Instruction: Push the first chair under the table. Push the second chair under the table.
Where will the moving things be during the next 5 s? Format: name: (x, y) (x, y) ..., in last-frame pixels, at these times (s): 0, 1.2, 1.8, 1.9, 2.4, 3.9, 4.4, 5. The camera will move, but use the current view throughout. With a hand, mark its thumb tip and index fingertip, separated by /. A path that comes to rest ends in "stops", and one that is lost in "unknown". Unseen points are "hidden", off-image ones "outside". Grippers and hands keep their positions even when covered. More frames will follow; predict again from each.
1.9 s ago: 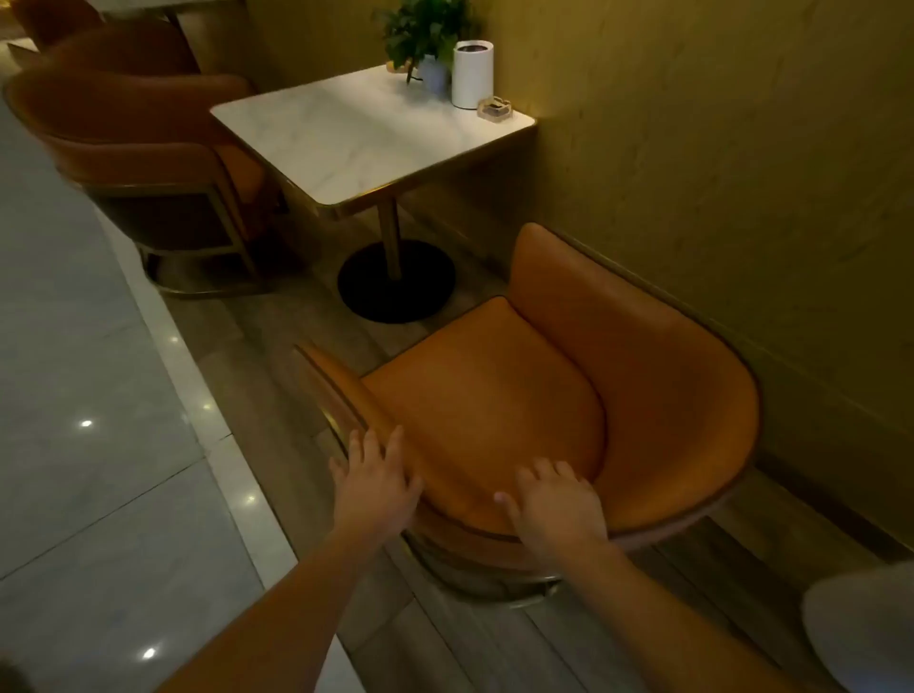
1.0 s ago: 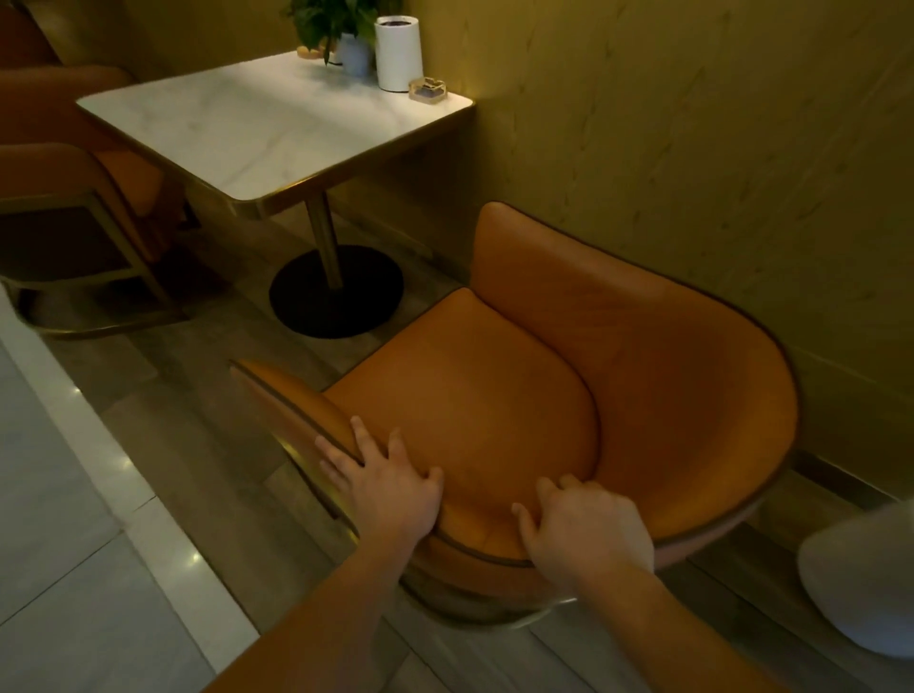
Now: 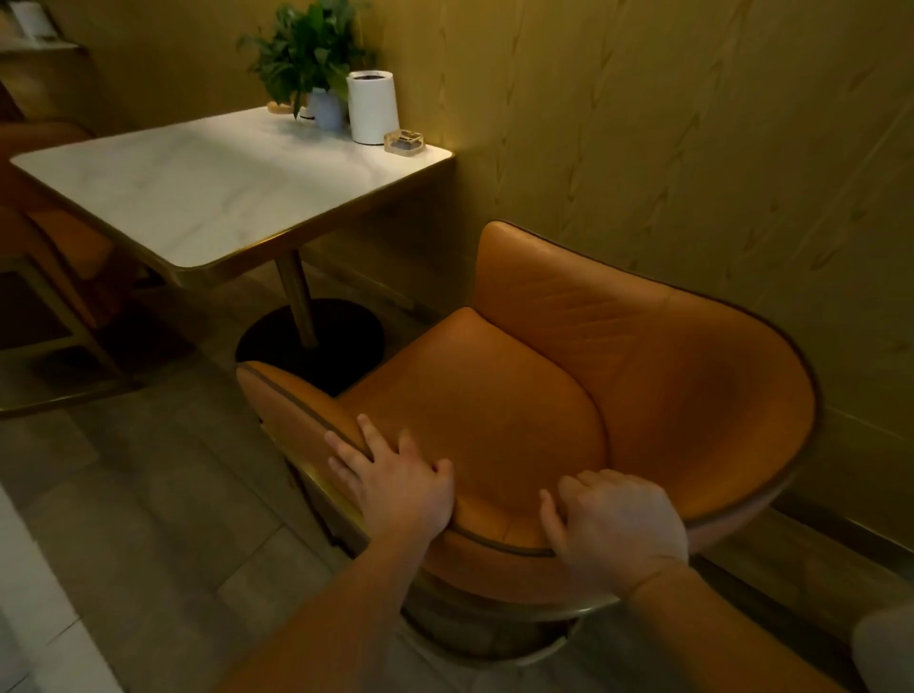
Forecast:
orange leather armchair: (531, 436) (531, 376) (524, 362) (523, 361) (515, 363) (509, 364) (509, 364) hidden
left hand: (443, 450)/(407, 428) (462, 372)/(433, 364) (448, 349)/(419, 337) (447, 349)/(419, 338) (448, 350)/(416, 336) outside outside outside
right hand: (540, 486)/(566, 517) (550, 377)/(561, 392) (527, 352)/(540, 367) (526, 352)/(539, 367) (529, 352)/(540, 361) outside/(80, 240) outside outside

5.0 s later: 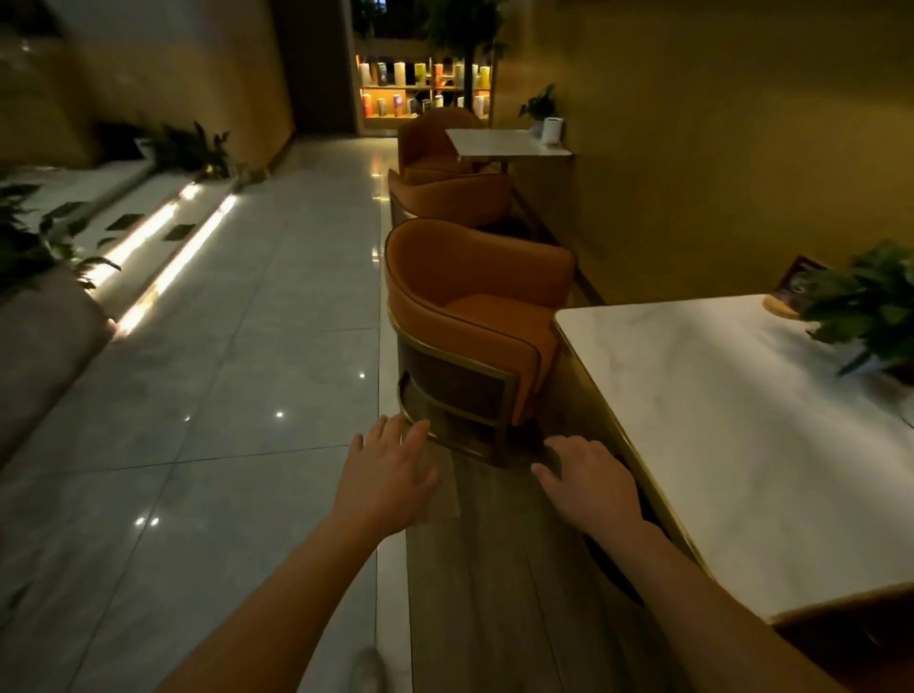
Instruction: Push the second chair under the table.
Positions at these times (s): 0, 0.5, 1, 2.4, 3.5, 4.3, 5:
orange leather armchair: (476, 329) (476, 329) (476, 329) (483, 320) (517, 307) (542, 302) (553, 297)
left hand: (433, 450)/(419, 405) (360, 305)/(356, 284) (377, 246)/(378, 234) (412, 253)/(422, 250) (465, 233)/(472, 236) (497, 229)/(502, 233) (515, 227)/(522, 230)
right hand: (524, 450)/(537, 425) (426, 301)/(438, 296) (420, 248)/(432, 247) (440, 286)/(439, 298) (467, 269)/(470, 281) (486, 268)/(501, 277) (503, 264)/(515, 273)

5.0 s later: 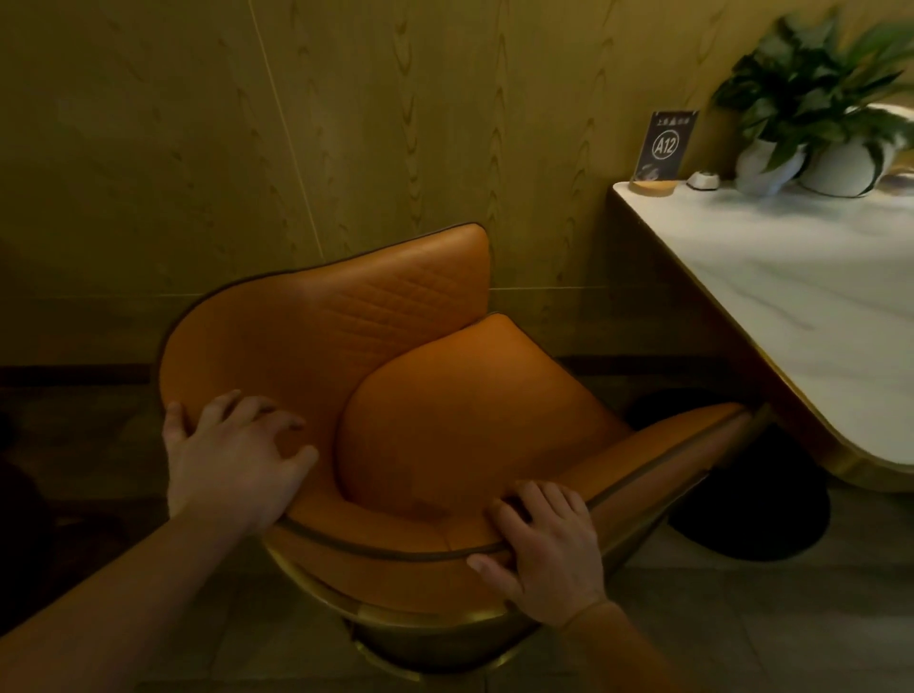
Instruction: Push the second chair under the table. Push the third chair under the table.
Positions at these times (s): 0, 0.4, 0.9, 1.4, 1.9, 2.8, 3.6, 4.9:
orange leather armchair: (426, 436) (438, 421) (446, 399) (450, 401) (460, 402) (444, 374) stops
left hand: (314, 434)/(305, 415) (321, 389)/(316, 375) (332, 347)/(328, 341) (333, 349)/(329, 344) (333, 352)/(324, 336) outside unknown
right hand: (471, 542)/(497, 512) (456, 502)/(484, 480) (454, 448)/(480, 434) (453, 447)/(481, 435) (450, 449)/(467, 428) outside unknown

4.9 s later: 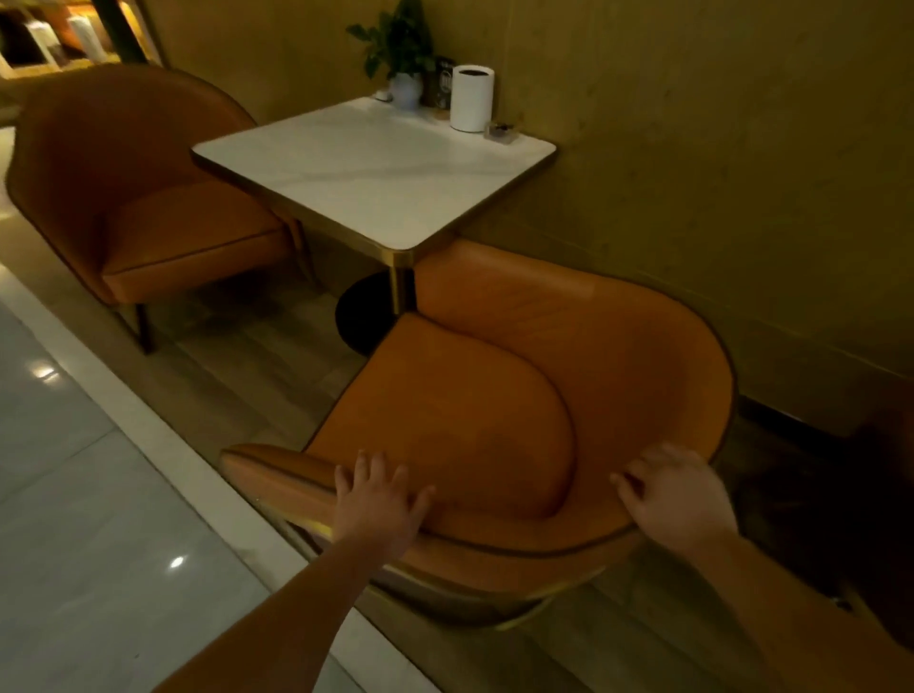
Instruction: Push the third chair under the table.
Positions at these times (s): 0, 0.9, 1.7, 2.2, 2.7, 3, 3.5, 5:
orange leather armchair: (493, 429) (503, 423) (539, 394) (555, 368) (563, 342) (565, 325) (570, 312) (588, 296)
left hand: (433, 481)/(409, 462) (429, 466)/(423, 446) (482, 405)/(476, 385) (521, 375)/(510, 361) (539, 341)/(527, 334) (543, 321)/(530, 319) (553, 306)/(542, 303) (567, 295)/(549, 287)
right hand: (614, 469)/(622, 482) (625, 487)/(628, 482) (662, 419)/(659, 418) (686, 372)/(680, 367) (671, 319)/(680, 309) (674, 298)/(678, 292) (686, 282)/(686, 277) (675, 270)/(686, 270)

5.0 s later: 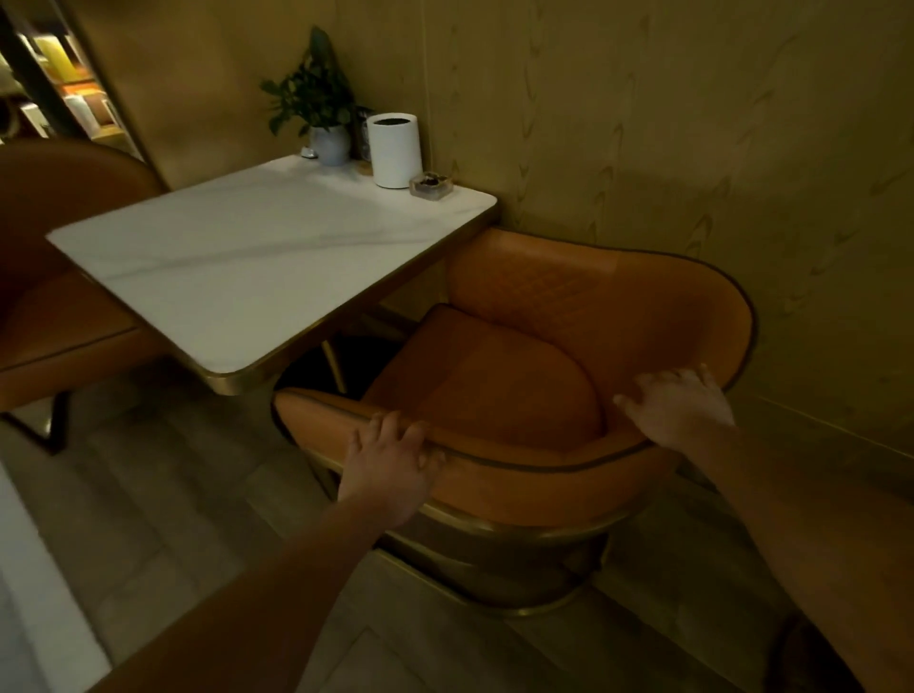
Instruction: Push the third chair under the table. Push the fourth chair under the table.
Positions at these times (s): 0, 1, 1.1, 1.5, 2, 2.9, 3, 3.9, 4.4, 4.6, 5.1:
orange leather armchair: (517, 407) (551, 395) stops
orange leather armchair: (64, 293) (64, 293) (64, 293) (64, 293) (64, 293) (64, 293) (64, 293) (64, 293) (64, 293) (64, 293) (78, 268)
left hand: (439, 449)/(428, 423) outside outside outside outside outside outside outside outside outside outside
right hand: (618, 392)/(641, 383) (175, 318)/(227, 261) (52, 299)/(125, 245) outside outside outside outside outside outside outside outside

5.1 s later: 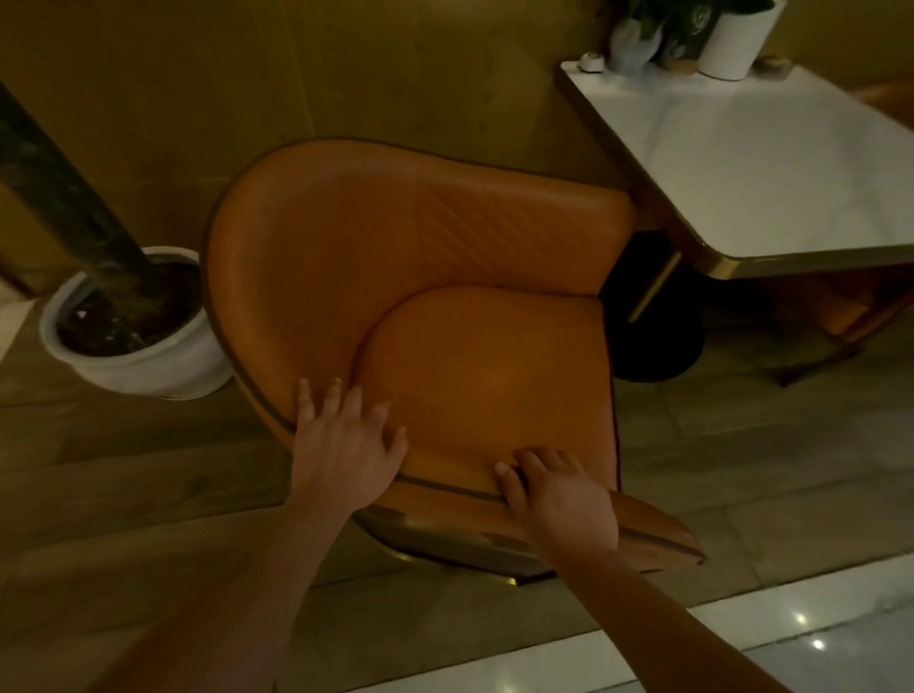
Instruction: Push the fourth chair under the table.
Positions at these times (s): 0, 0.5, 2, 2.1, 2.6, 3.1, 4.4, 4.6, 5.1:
orange leather armchair: (443, 357) (440, 354) (445, 271) (447, 269) (454, 255) (456, 243) (458, 226) stops
left hand: (406, 427)/(380, 412) (419, 412)/(396, 402) (454, 273)/(434, 274) (456, 267)/(435, 269) (465, 239)/(442, 246) (470, 221)/(447, 229) (423, 188)/(414, 187) (401, 140)/(396, 137) (381, 96)/(379, 96)
right hand: (501, 464)/(511, 475) (520, 446)/(527, 458) (541, 284)/(551, 294) (541, 278)/(552, 288) (545, 251)/(554, 262) (546, 232)/(555, 242) (507, 198)/(514, 200) (501, 172)/(507, 176) (492, 140)/(506, 141)

